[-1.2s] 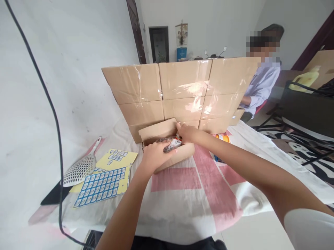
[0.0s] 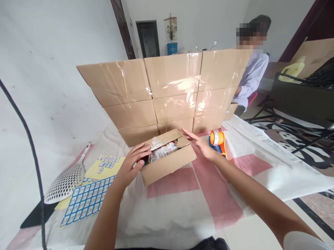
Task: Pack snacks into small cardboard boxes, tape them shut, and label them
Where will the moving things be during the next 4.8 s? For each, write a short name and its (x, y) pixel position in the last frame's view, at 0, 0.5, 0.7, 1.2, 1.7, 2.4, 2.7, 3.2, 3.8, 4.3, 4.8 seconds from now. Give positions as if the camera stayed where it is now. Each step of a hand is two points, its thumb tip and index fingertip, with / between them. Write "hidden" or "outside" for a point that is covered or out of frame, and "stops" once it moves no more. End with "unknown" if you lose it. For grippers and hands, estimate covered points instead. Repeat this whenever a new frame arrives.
small cardboard box: (167, 158) (166, 153) (167, 153) (165, 151) stops
orange and blue tape dispenser: (218, 143) (218, 143) (218, 143) (213, 145) (222, 141) (235, 141) (226, 142) (223, 138) stops
strip of clear tape: hidden hidden hidden hidden hidden hidden (217, 160) (212, 161) (189, 148) (172, 144) (173, 140)
left hand: (144, 160)/(152, 154) (147, 157)/(150, 149) (157, 164)/(155, 158) (191, 173)/(189, 165) (216, 154)/(213, 155) (222, 168)/(220, 173) (219, 163)/(217, 168) (213, 163)/(212, 168) (190, 151)/(192, 156) (174, 147)/(177, 150) (175, 147)/(167, 142)
right hand: (188, 143)/(182, 130) (182, 140)/(181, 125) (208, 134)/(207, 127) (215, 142)/(213, 145) (221, 144)/(221, 149) (244, 136)/(238, 144) (233, 135)/(230, 139) (215, 158)/(214, 159) (187, 146)/(192, 151) (169, 140)/(175, 146) (170, 130)/(174, 135)

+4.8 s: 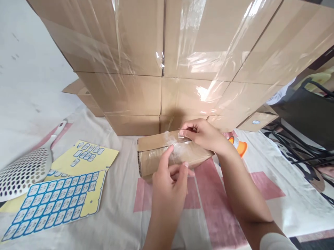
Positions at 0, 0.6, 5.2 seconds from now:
left hand: (186, 160)/(172, 145) (189, 166)/(185, 152) unknown
right hand: (181, 131)/(185, 138) (179, 135)/(186, 124) unknown

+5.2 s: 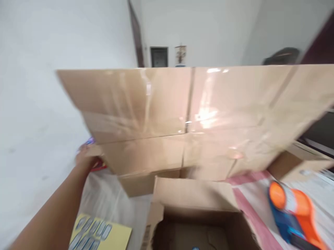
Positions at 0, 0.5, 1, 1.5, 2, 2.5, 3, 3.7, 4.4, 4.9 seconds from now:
small cardboard box: (198, 219) (160, 225) (181, 214) (181, 224) (199, 249) outside outside stops
orange and blue tape dispenser: (293, 215) (293, 215) (293, 215) (293, 215) (293, 215) (293, 215) (293, 215) (317, 221) outside (267, 207)

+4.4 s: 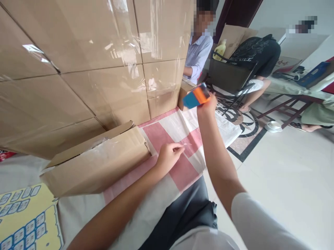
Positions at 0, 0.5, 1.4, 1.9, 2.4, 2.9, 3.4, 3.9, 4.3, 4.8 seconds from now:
orange and blue tape dispenser: (197, 97) (165, 123) (177, 116) (177, 117) (175, 118) stops
strip of clear tape: hidden hidden hidden hidden (180, 142) (170, 135) (94, 157) (100, 147) (65, 128) (92, 145)
left hand: (184, 146)/(186, 148) (186, 143)/(181, 151) (172, 129)/(172, 131) (174, 131)/(172, 138) (179, 141)/(177, 148) (172, 136)/(173, 145) (101, 161)/(68, 153) (100, 160)/(99, 147) (93, 161)/(84, 159) (101, 151)/(109, 163)
right hand: (200, 88)/(198, 96) (166, 119)/(170, 125) (180, 118)/(182, 123) (181, 112)/(183, 120) unknown

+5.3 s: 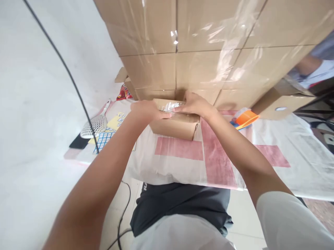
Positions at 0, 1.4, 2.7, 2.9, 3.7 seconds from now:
small cardboard box: (174, 120) (166, 120) stops
sheet of blue-bordered labels: (104, 141) (133, 151) (134, 154) (132, 149) (138, 145)
small blue-bordered label: hidden hidden (126, 150) (148, 158) (173, 155)
left hand: (167, 114)/(154, 115) (134, 160)/(135, 157) (119, 154)/(125, 151) (146, 159)/(148, 154) (143, 155)/(138, 148)
right hand: (175, 110)/(184, 101) (135, 161)/(137, 167) (143, 151)/(139, 158) (145, 148)/(145, 154) (138, 156)/(143, 150)

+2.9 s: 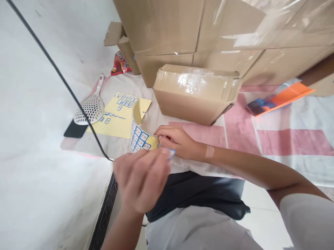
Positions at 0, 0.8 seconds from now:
sheet of blue-bordered labels: (142, 138) (149, 133)
small blue-bordered label: (171, 153) (201, 147)
left hand: (168, 155)/(172, 148) (157, 145)/(152, 137)
right hand: (160, 138)/(160, 145) (153, 148)/(158, 140)

